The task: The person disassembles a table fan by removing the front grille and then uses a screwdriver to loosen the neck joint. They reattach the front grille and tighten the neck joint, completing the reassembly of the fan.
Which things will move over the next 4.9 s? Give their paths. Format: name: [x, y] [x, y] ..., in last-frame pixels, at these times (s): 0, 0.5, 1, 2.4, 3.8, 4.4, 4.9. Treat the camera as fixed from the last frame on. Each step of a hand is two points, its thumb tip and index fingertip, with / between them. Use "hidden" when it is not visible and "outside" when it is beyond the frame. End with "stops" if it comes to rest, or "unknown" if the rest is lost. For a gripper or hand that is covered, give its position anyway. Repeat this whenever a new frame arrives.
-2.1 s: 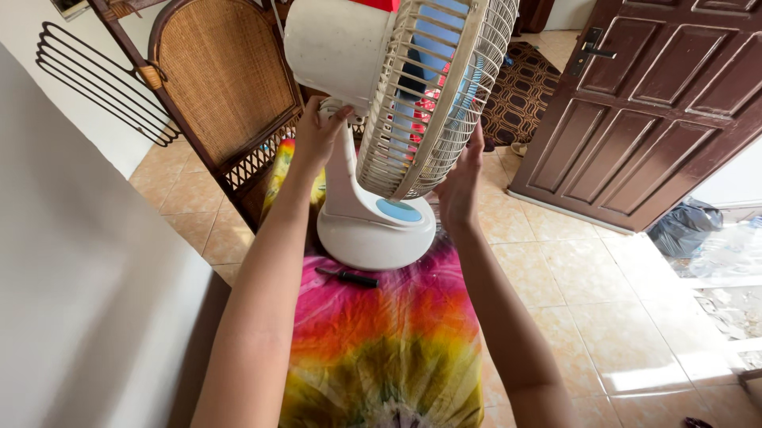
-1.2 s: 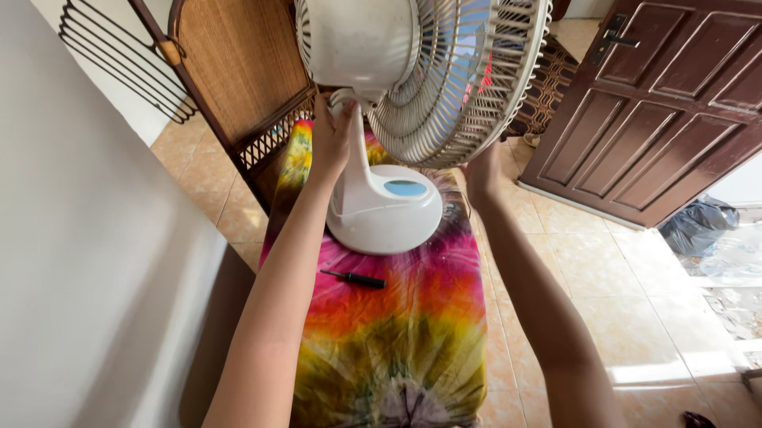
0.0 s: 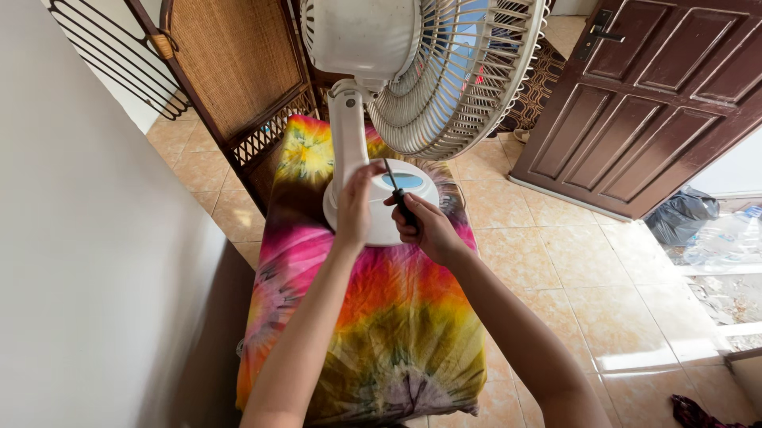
black-handled screwdriver: [402, 204] [379, 186] [399, 208] [415, 201] [404, 193] [379, 125] [367, 127]
metal screwdriver shaft: [391, 175] [359, 168] [322, 169] [390, 184] [384, 169] [374, 104] [360, 106]
left hand: [363, 170]/[375, 162] [362, 174]/[375, 178] [310, 155]/[327, 154] [384, 184]/[387, 152] [363, 152]/[362, 135] [354, 83]/[351, 79] [351, 85]/[348, 80]
right hand: [409, 197]/[393, 205] [384, 198]/[387, 201] [402, 201]/[392, 202] [410, 205]/[409, 195] [393, 198]/[401, 193] [379, 142]/[393, 126] [380, 143]/[391, 129]

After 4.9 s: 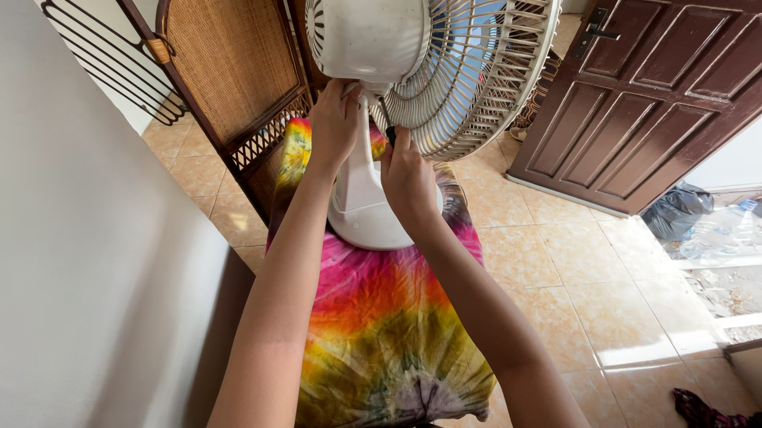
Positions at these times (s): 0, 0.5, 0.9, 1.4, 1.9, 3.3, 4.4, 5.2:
white table fan: [411, 95] [407, 94] [406, 93] [399, 87] [402, 89] [407, 96] [399, 82] [403, 88]
black-handled screwdriver: [391, 134] [389, 132] [377, 119] [388, 111] [391, 114] [395, 128] [395, 124] [391, 121]
metal screwdriver shaft: [385, 114] [383, 113] [379, 108] [375, 102] [379, 103] [383, 110] [380, 100] [378, 106]
left hand: [356, 89]/[353, 84] [355, 89]/[353, 83] [355, 90]/[351, 84] [352, 89]/[349, 82] [367, 60]/outside [374, 48]/outside [387, 104]/[396, 124] [337, 88]/[349, 97]
right hand: [388, 147]/[399, 132] [389, 146]/[399, 129] [380, 130]/[381, 112] [383, 107]/[400, 108] [405, 129]/[403, 125] [390, 127]/[403, 130] [393, 135]/[406, 145] [409, 137]/[413, 130]

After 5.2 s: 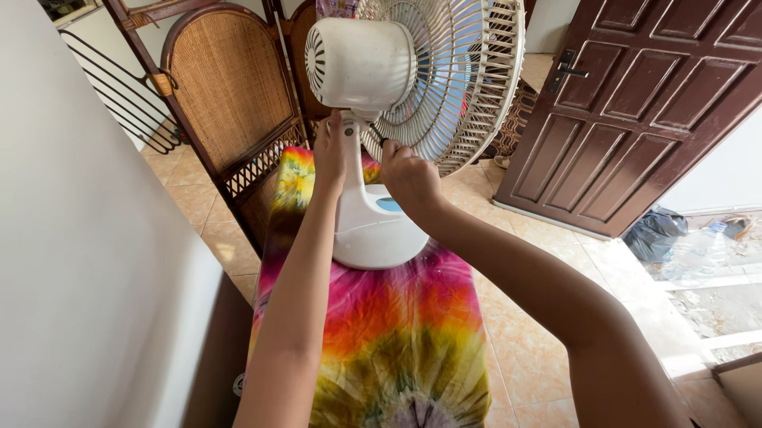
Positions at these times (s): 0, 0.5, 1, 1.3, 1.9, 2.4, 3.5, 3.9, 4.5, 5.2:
left hand: [334, 114]/[345, 122] [340, 109]/[351, 117] [339, 106]/[349, 115] [339, 109]/[348, 118] [340, 112]/[349, 120] [341, 111]/[349, 117] [338, 115]/[346, 127] [374, 135]/[378, 153] [353, 126]/[355, 135] [343, 108]/[348, 102]
right hand: [402, 158]/[406, 152] [382, 151]/[399, 157] [378, 144]/[392, 145] [390, 156]/[390, 143] [374, 137]/[380, 145] [393, 156]/[391, 137] [388, 152]/[384, 137] [376, 162]/[382, 142] [379, 147]/[375, 163] [396, 162]/[393, 140]

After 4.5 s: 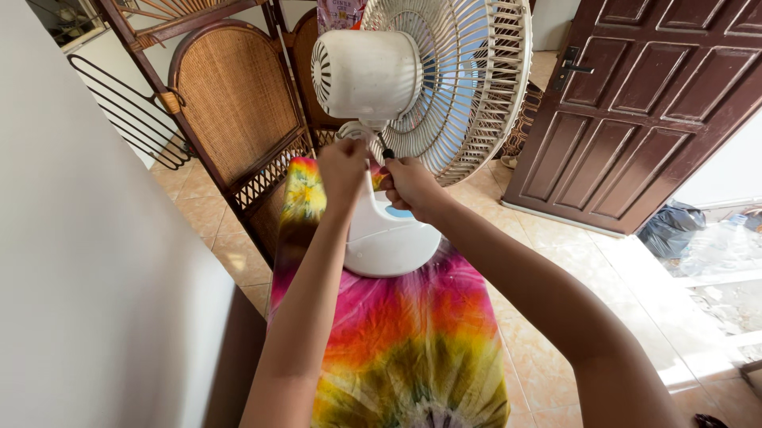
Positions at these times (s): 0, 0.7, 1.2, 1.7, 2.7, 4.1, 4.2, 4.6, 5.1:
left hand: [359, 136]/[362, 145] [349, 119]/[353, 112] [379, 153]/[379, 140] [396, 167]/[394, 154] [368, 129]/[360, 119] [363, 124]/[347, 105] [364, 122]/[349, 104] [362, 121]/[349, 101] [364, 124]/[352, 112]
right hand: [387, 156]/[383, 172] [404, 170]/[400, 148] [389, 151]/[403, 134] [395, 160]/[405, 164] [397, 157]/[403, 159] [397, 177]/[389, 155] [392, 172]/[395, 152] [392, 146]/[395, 143] [393, 167]/[391, 151]

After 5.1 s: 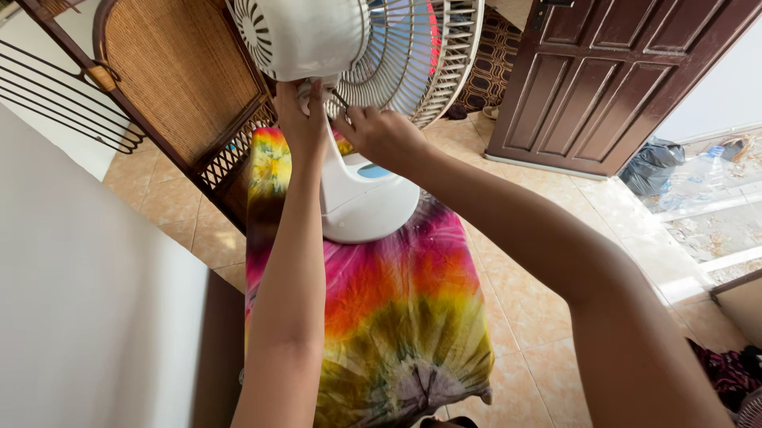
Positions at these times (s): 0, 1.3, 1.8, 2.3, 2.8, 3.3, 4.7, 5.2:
black-handled screwdriver: [351, 115] [354, 106] [347, 103] [343, 105] [395, 208] [380, 206] [423, 209] [463, 222]
metal screwdriver shaft: [338, 100] [341, 95] [335, 95] [350, 134] [369, 181] [367, 185] [410, 197] [416, 197]
left hand: [319, 84]/[305, 72] [323, 86]/[315, 76] [320, 91]/[315, 79] [314, 87]/[306, 80] [356, 163]/[384, 171] [361, 177]/[374, 188] [413, 191]/[422, 203] [399, 178]/[413, 196]
right hand: [354, 129]/[350, 113] [352, 116]/[364, 114] [363, 121]/[364, 111] [357, 129]/[355, 114] [396, 184]/[380, 201] [385, 198]/[380, 211] [426, 223]/[430, 222] [468, 209]/[459, 223]

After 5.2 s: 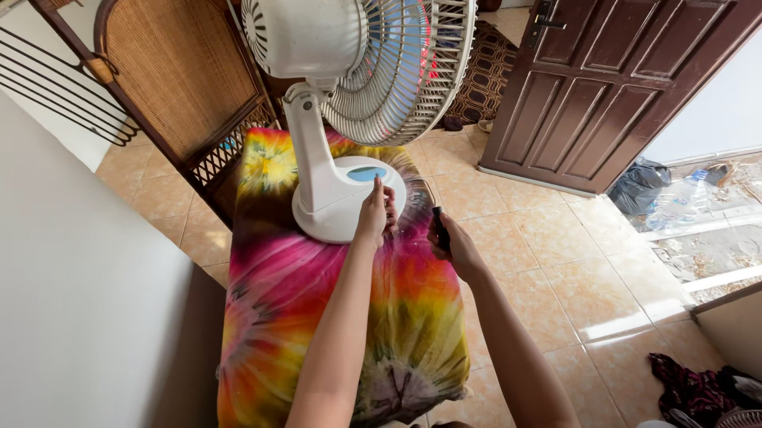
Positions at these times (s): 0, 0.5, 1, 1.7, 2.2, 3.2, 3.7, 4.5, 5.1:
white table fan: [351, 93] [351, 93] [351, 93] [351, 93] [351, 93] [360, 86] [364, 86] [358, 88] [317, 84]
black-handled screwdriver: [441, 228] [428, 218] [415, 211] [396, 204] [398, 203] [408, 173] [415, 169] [416, 213] [373, 236]
metal screwdriver shaft: [396, 201] [400, 200] [390, 201] [384, 188] [386, 187] [403, 159] [418, 157] [420, 194] [372, 210]
left hand: [380, 180]/[393, 199] [393, 209]/[399, 210] [377, 203]/[377, 199] [374, 172]/[374, 151] [384, 173]/[388, 170] [331, 135]/[275, 122] [328, 107]/[299, 103] [326, 104]/[313, 89] [308, 98]/[301, 84]
right hand: [446, 215]/[437, 229] [425, 227]/[419, 218] [411, 217]/[411, 207] [391, 212]/[388, 202] [390, 208]/[394, 200] [398, 176]/[410, 177] [395, 168]/[409, 174] [397, 216]/[399, 215] [353, 236]/[358, 233]

